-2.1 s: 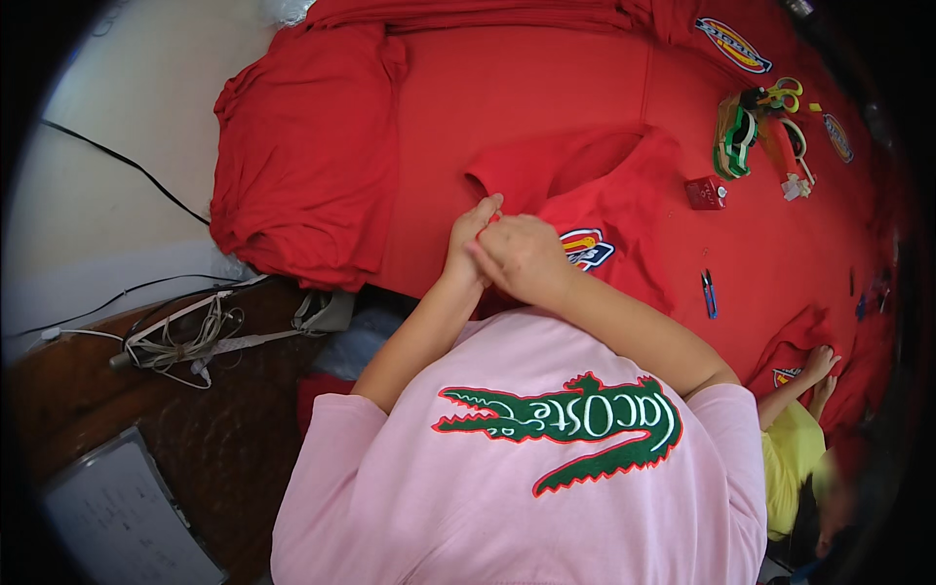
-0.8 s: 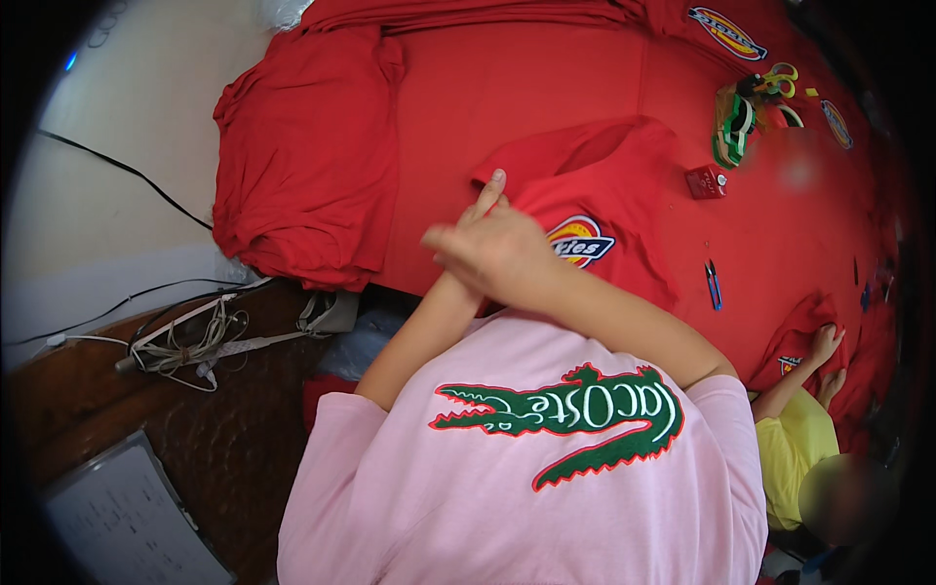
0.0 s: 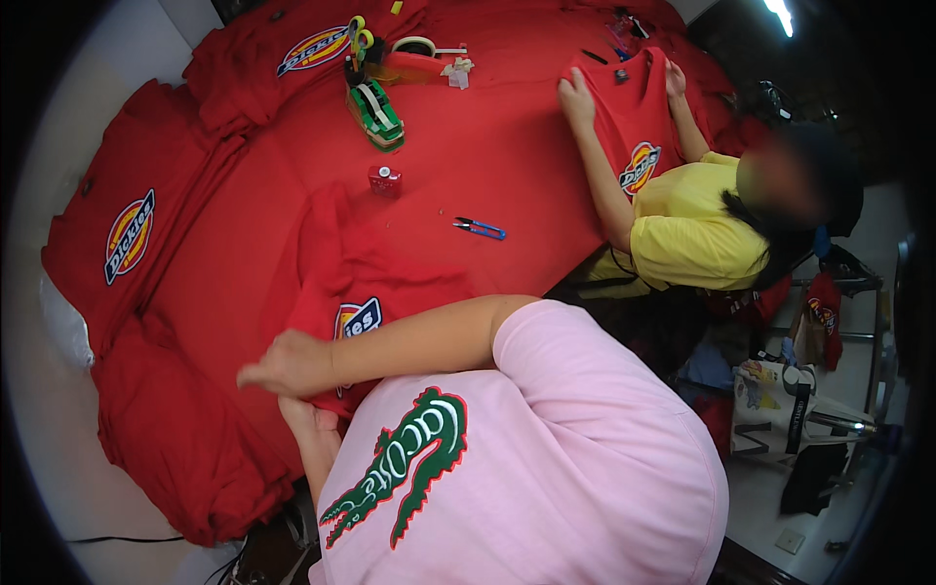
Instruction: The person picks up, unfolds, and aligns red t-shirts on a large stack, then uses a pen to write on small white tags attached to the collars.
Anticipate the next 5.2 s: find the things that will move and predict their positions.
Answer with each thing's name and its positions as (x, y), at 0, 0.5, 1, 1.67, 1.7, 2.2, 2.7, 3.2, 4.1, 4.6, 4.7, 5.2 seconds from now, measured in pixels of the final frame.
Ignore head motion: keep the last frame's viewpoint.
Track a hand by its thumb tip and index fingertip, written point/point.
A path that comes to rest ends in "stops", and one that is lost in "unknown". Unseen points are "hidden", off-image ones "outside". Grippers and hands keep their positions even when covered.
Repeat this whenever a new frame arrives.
red Dickies sleeveless t-shirt: (344, 292) (335, 295) (337, 299) (316, 333) (314, 332) (315, 318) (325, 306) (318, 326) (328, 302) (333, 297) (329, 301) (330, 335)
left hand: (279, 366)/(289, 351) (286, 375)/(291, 359) (283, 368)/(293, 349) (275, 377)/(280, 363) (276, 377)/(280, 364) (268, 364)/(272, 361) (283, 363)/(295, 348) (247, 370)/(271, 344) (269, 351)/(279, 341) (275, 358)/(288, 351) (277, 357)/(288, 357) (256, 370)/(276, 358)
right hand: (274, 396)/(253, 391) (276, 406)/(259, 405) (287, 417)/(270, 418) (278, 294)/(282, 287) (284, 298)/(290, 294) (284, 351)/(287, 351) (299, 389)/(297, 383) (278, 305)/(284, 306) (280, 379)/(287, 362) (278, 378)/(287, 365) (284, 381)/(292, 366) (272, 358)/(288, 353)

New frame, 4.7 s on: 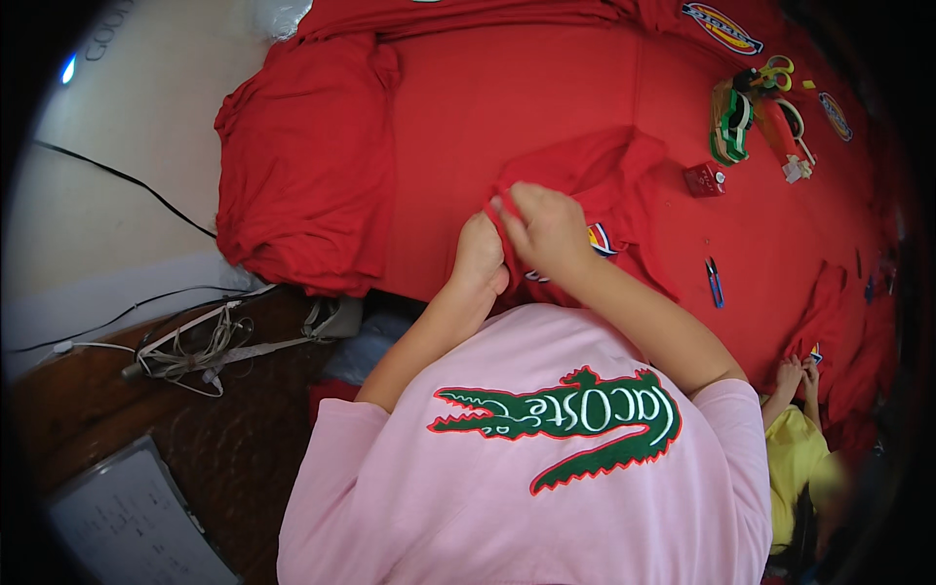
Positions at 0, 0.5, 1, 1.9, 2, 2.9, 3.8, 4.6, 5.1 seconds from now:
red Dickies sleeveless t-shirt: (600, 208) (566, 228) (585, 211) (586, 210) (598, 207) (554, 225) (592, 207) (582, 216) (601, 207)
left hand: (501, 193)/(510, 203) (471, 183)/(497, 193) (483, 197)/(495, 212) (489, 203)/(505, 216) (489, 199)/(507, 208) (440, 192)/(465, 221) (479, 205)/(502, 210) (483, 204)/(502, 207) (495, 200)/(506, 216)
right hand: (494, 218)/(517, 217) (500, 191)/(513, 200) (480, 247)/(495, 238) (480, 247)/(499, 241) (492, 208)/(514, 208) (525, 170)/(512, 184) (473, 217)/(499, 218) (471, 255)/(497, 254) (492, 204)/(518, 215)

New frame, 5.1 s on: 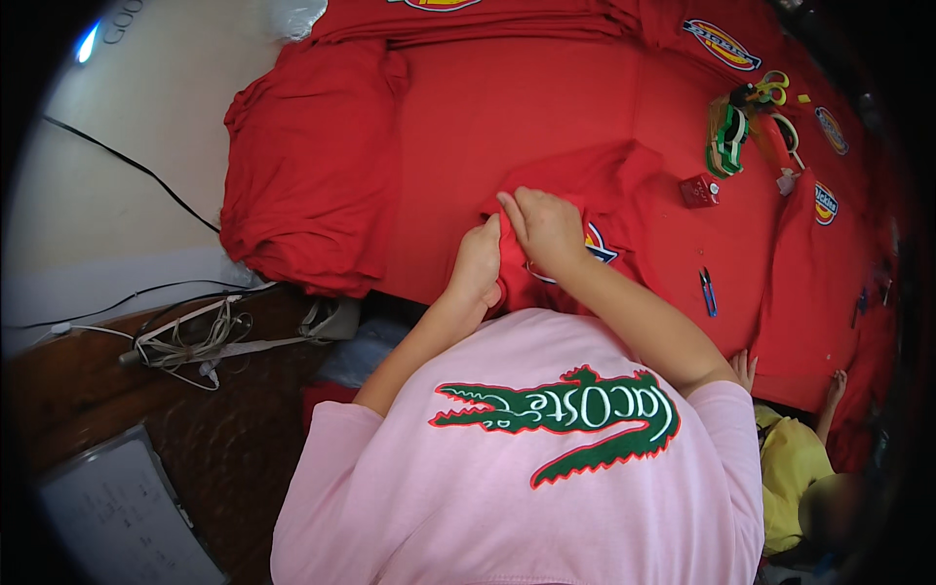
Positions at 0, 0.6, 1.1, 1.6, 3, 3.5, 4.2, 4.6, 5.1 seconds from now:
red Dickies sleeveless t-shirt: (597, 216) (553, 233) (586, 220) (582, 217) (587, 216) (561, 235) (581, 223) stops
left hand: (495, 209)/(506, 224) (482, 212)/(509, 207) (485, 214)/(494, 198) (491, 200)/(505, 203) (493, 211)/(508, 221) (474, 202)/(501, 209) (492, 207)/(510, 212) (497, 207)/(505, 218) (491, 217)/(509, 216)
right hand: (493, 212)/(517, 223) (520, 161)/(518, 169) (514, 218)/(520, 229) (486, 244)/(501, 241) (496, 247)/(509, 245) (514, 195)/(502, 191) (481, 254)/(493, 242) (492, 239)/(503, 230) (487, 252)/(495, 245)

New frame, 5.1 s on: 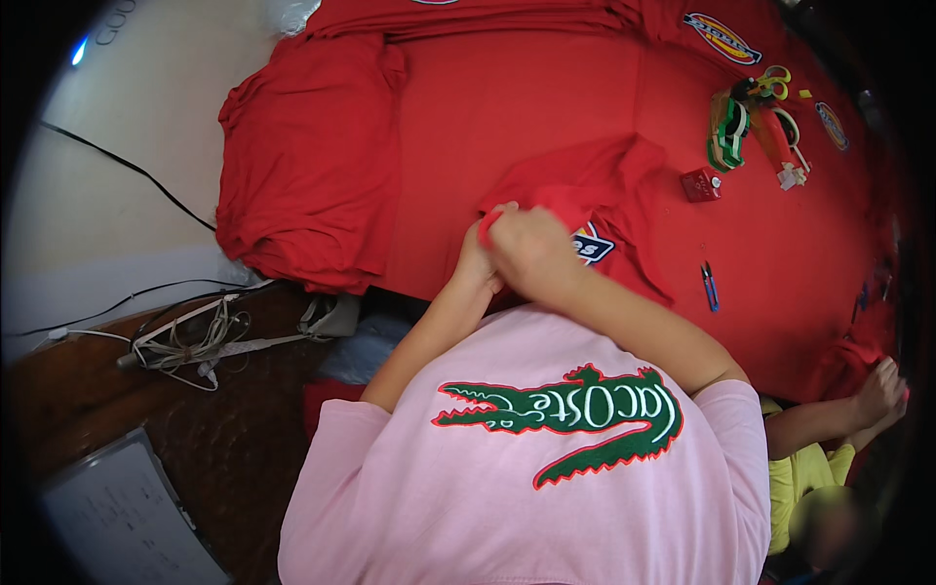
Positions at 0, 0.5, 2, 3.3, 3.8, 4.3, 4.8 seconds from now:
red Dickies sleeveless t-shirt: (589, 216) (599, 213) (559, 222) (577, 246) (558, 238) (520, 327) (457, 469)
left hand: (496, 208)/(515, 208) (501, 203)/(518, 206) (464, 202)/(476, 205) (454, 214)/(478, 213) (478, 238)/(514, 245) (381, 301)/(432, 317) (211, 351)/(223, 356)
right hand: (492, 244)/(501, 236) (506, 219)/(517, 216) (542, 166)/(536, 172) (519, 210)/(512, 188) (620, 173)/(607, 168) (609, 353)/(599, 354) (735, 518)/(752, 490)

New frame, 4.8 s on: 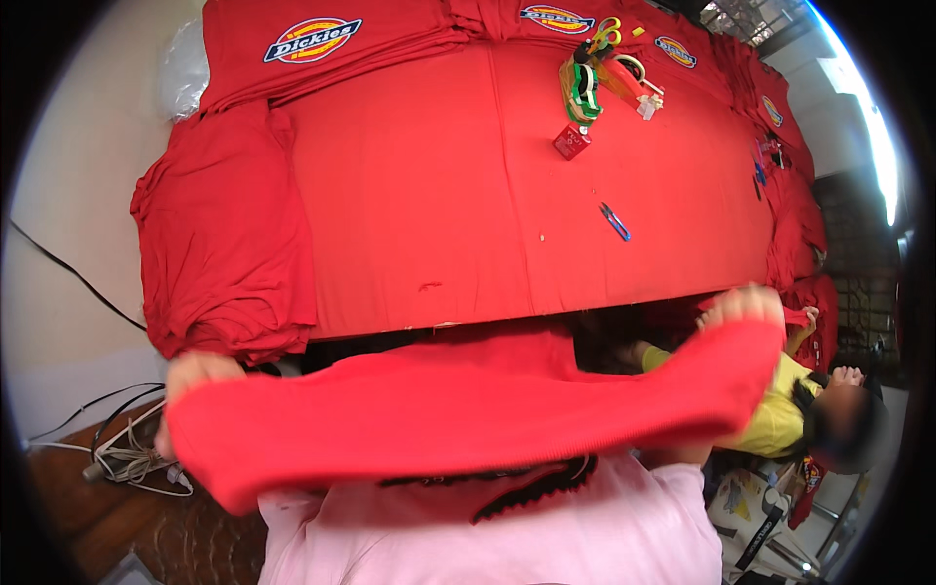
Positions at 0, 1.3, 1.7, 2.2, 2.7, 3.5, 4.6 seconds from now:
red Dickies sleeveless t-shirt: (475, 409) (449, 244) (451, 247) (449, 235) stops
small red carton: (572, 140) (557, 69) stops
left hand: (174, 426)/(188, 426) (362, 270)/(333, 264) (347, 278)/(333, 275) (344, 298)/(330, 293) (350, 302)/(338, 289) (379, 315)/(360, 291) (378, 313)/(358, 288)
right hand: (746, 345)/(743, 320) (558, 69)/(579, 59) (482, 198)/(473, 168) (373, 223)/(360, 195) (380, 184)/(359, 167) (360, 251)/(338, 241) (365, 205)/(349, 183)

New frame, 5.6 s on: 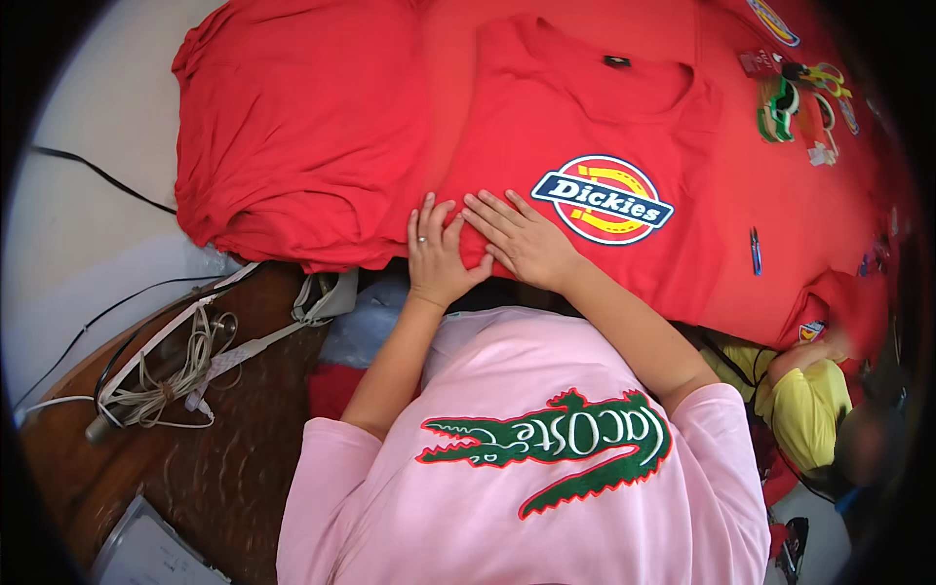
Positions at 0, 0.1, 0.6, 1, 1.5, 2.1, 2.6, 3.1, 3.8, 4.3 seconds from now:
red Dickies sleeveless t-shirt: (592, 178) (598, 179) (592, 179) (587, 184) (592, 225) (631, 210) (603, 202) (605, 200) (599, 201) (619, 126)
left hand: (487, 248)/(462, 215) (486, 247)/(463, 214) (462, 209)/(444, 184) (450, 167)/(439, 168) (488, 151)/(478, 149) outside/(514, 7) (446, 80)/(450, 86) (471, 175)/(468, 170) (437, 210)/(425, 201) outside
right hand: (491, 252)/(470, 215) (507, 247)/(489, 207) (740, 274)/(750, 266) (717, 272)/(723, 276) (733, 191)/(731, 184) (802, 173)/(796, 157) (767, 188)/(763, 170) (703, 267)/(719, 264) (716, 285)/(717, 289) (800, 142)/(797, 139)

